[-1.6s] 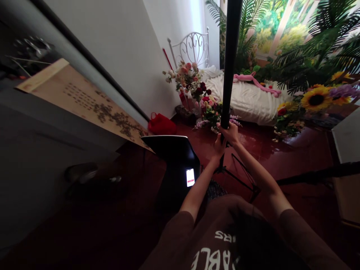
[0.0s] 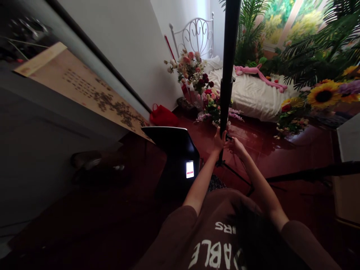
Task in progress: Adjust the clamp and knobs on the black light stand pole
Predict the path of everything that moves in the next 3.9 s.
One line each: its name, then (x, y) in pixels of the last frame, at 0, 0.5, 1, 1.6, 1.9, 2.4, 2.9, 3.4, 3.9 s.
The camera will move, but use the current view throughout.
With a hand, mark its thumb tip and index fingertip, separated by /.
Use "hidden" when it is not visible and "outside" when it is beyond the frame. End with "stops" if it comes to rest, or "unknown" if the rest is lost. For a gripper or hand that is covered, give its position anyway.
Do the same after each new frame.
black light stand pole: (318, 172) (318, 172) (318, 172) (318, 172) (318, 172) outside outside outside outside
left hand: (226, 131)/(223, 128) (225, 131)/(224, 129) (226, 131)/(223, 128) (256, 158)/(251, 150) (317, 179)/(315, 166) (322, 177)/(320, 170) stops
right hand: (232, 138)/(228, 143) (229, 137)/(230, 143) (233, 139)/(228, 147) (288, 193)/(287, 192) (327, 193)/(315, 191) (332, 186)/(324, 187) (343, 188)/(340, 183) outside outside/(351, 172)

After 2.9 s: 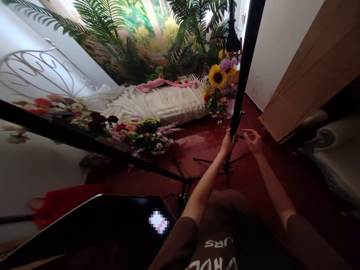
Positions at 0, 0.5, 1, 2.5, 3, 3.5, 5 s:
black light stand pole: (98, 146) (98, 146) (98, 146) (98, 146) (98, 146) hidden (88, 134)
black light stand pole: (239, 97) (240, 93) (240, 97) (224, 137) stops
left hand: (236, 134)/(234, 130) (235, 134)/(233, 130) (235, 134)/(233, 130) (223, 149)/(224, 147) (130, 174)/(133, 170) unknown
right hand: (245, 133)/(243, 131) (233, 114)/(235, 111) (241, 121)/(239, 121) (236, 150)/(230, 150) (210, 168)/(206, 168) (160, 166)/(159, 170) (116, 159)/(115, 139)

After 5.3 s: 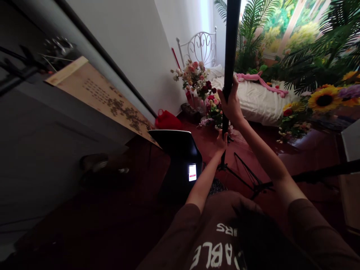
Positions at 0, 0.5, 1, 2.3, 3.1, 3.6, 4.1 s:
black light stand pole: (227, 101) (226, 102) (226, 105) hidden (252, 117) stops
black light stand pole: (323, 175) (323, 175) (323, 175) (323, 175) (323, 175) outside outside
right hand: (217, 90)/(224, 72) (218, 119)/(225, 109) (229, 131)/(232, 123) (233, 142)/(227, 141) (307, 192)/(299, 191) (334, 181)/(323, 187) (330, 181)/(320, 185)

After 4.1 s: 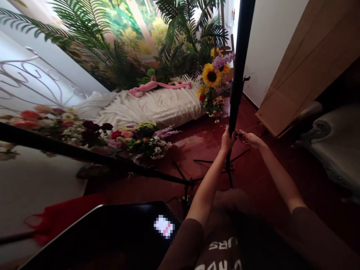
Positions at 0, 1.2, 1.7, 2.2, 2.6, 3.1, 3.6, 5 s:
black light stand pole: (90, 157) (90, 157) (90, 157) (90, 157) (90, 157) (90, 157) (90, 157) (53, 153)
black light stand pole: (236, 96) (238, 95) (236, 98) (235, 100) (235, 99) (236, 100) (218, 139) (218, 139)
left hand: (236, 130)/(233, 128) (237, 131)/(234, 130) (235, 133)/(232, 127) (236, 131)/(233, 129) (236, 131)/(233, 129) (236, 131)/(233, 129) (198, 164)/(198, 164) (139, 165)/(137, 162)
right hand: (238, 131)/(238, 138) (227, 84)/(231, 69) (225, 114)/(228, 109) (240, 135)/(243, 125) (241, 134)/(241, 139) (241, 133)/(248, 138) (240, 139)/(243, 144) (149, 171)/(156, 169)

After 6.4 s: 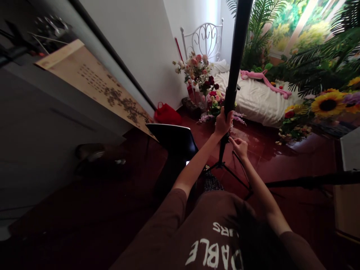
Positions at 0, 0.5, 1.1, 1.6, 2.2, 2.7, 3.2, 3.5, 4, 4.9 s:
black light stand pole: (230, 99) (230, 102) (226, 106) stops
black light stand pole: (318, 181) (318, 181) (318, 181) outside outside outside outside outside outside outside
left hand: (232, 111)/(231, 111) (229, 124)/(224, 118) (288, 159)/(290, 159) (323, 183)/(321, 178) (322, 184)/(321, 179) (320, 183)/(322, 179) (322, 184)/(321, 178) (321, 184)/(321, 177) (321, 184)/(321, 178) (318, 185)/(317, 178)
right hand: (230, 138)/(232, 144) (233, 147)/(233, 151) (276, 186)/(274, 187) (338, 194)/(323, 193) (327, 194)/(327, 193) (326, 183)/(331, 180) unknown

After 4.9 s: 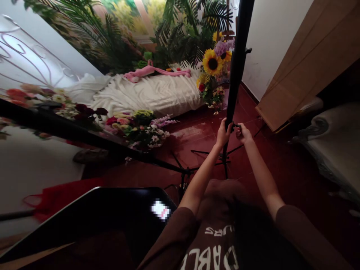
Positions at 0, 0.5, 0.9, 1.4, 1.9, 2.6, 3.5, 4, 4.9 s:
black light stand pole: (93, 140) (93, 140) (77, 130) (81, 125) (82, 122) (75, 124) (72, 126) (86, 128) (90, 126)
black light stand pole: (233, 90) (209, 130) stops
left hand: (231, 125)/(229, 120) (161, 168)/(168, 167) (121, 153)/(134, 149) (129, 149)/(135, 146) (129, 148)/(129, 145) (131, 149)/(132, 146) (136, 146)/(125, 146) (138, 147)/(129, 145) (135, 147)/(130, 145)
right hand: (237, 122)/(239, 127) (228, 146)/(228, 144) (205, 155)/(205, 153) (152, 152)/(148, 157) (150, 152)/(144, 154) (135, 157)/(130, 151) (60, 149)/(54, 128) (88, 155)/(84, 139) (147, 151)/(149, 158)

